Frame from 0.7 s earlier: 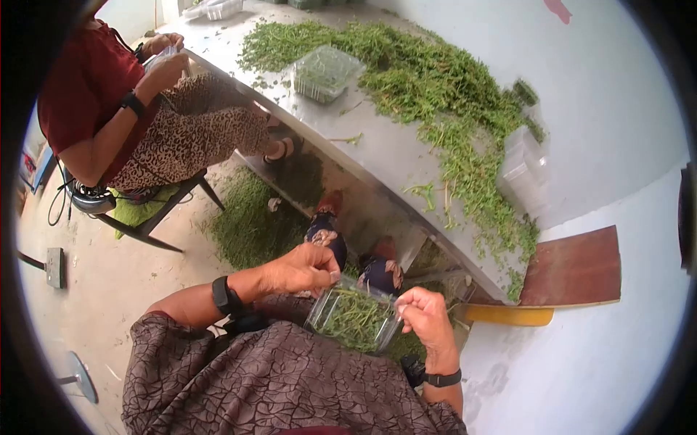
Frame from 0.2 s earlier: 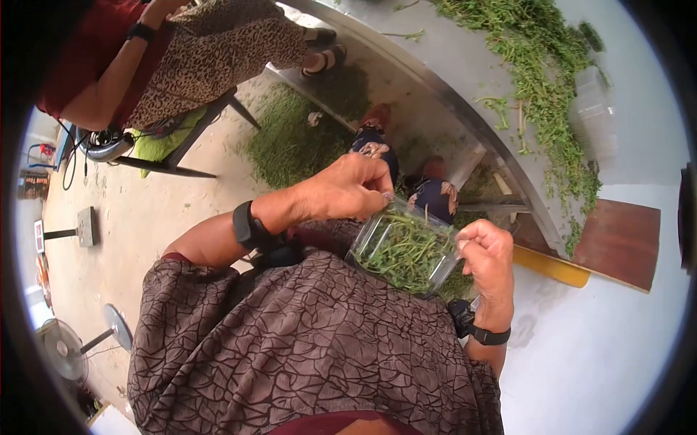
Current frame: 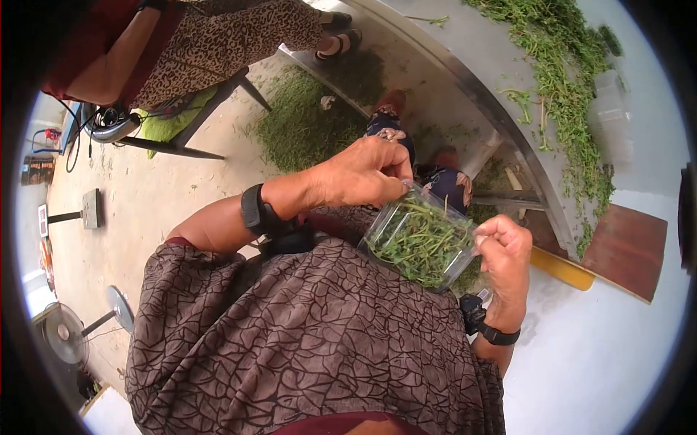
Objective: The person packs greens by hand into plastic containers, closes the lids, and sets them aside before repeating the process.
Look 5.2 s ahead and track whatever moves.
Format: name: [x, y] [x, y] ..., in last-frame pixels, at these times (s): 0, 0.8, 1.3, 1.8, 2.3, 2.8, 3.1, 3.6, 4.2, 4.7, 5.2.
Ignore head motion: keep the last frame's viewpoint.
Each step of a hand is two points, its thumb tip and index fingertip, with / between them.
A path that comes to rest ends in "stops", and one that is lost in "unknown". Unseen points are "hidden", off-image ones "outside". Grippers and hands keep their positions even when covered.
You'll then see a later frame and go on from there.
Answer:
clear plastic clamshell of greens: [420, 239] [419, 240] [422, 236] [421, 228] [421, 236] [417, 244] [424, 236] [462, 185] [437, 103] [472, 82] [462, 58]
left hand: [402, 191]/[400, 189] [404, 195]/[413, 193] [400, 193]/[411, 190] [403, 183]/[410, 184] [401, 190]/[416, 188] [397, 193]/[412, 199] [408, 185]/[415, 190] [429, 171]/[442, 142] [381, 82]/[400, 71] [412, 61]/[428, 45] [402, 44]/[416, 32]
right hand: [480, 237]/[476, 237] [484, 245]/[478, 237] [484, 243]/[481, 233] [485, 233]/[480, 225] [485, 239]/[481, 231] [484, 247]/[477, 239] [485, 234]/[480, 228] [521, 208]/[515, 199] [524, 163]/[541, 129] [569, 124]/[578, 109] outside

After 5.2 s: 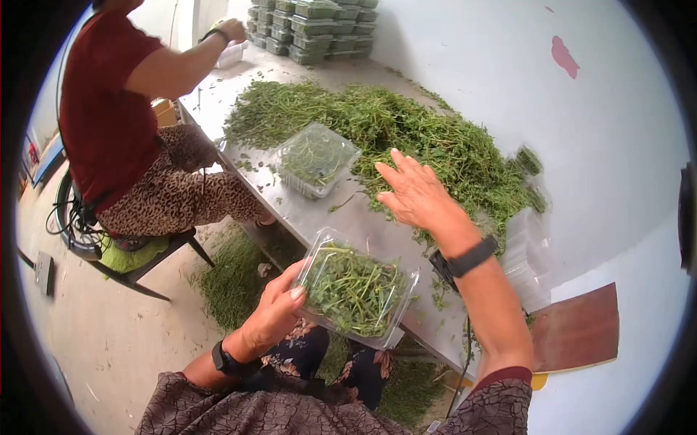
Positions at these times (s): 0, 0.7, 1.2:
clear plastic clamshell of greens: [354, 289] [388, 221] [382, 207]
left hand: [302, 291]/[320, 261] [364, 228]/[357, 205] [362, 207]/[345, 179]
right hand: [382, 194]/[383, 163] [469, 267]/[475, 247] [445, 318]/[454, 294]

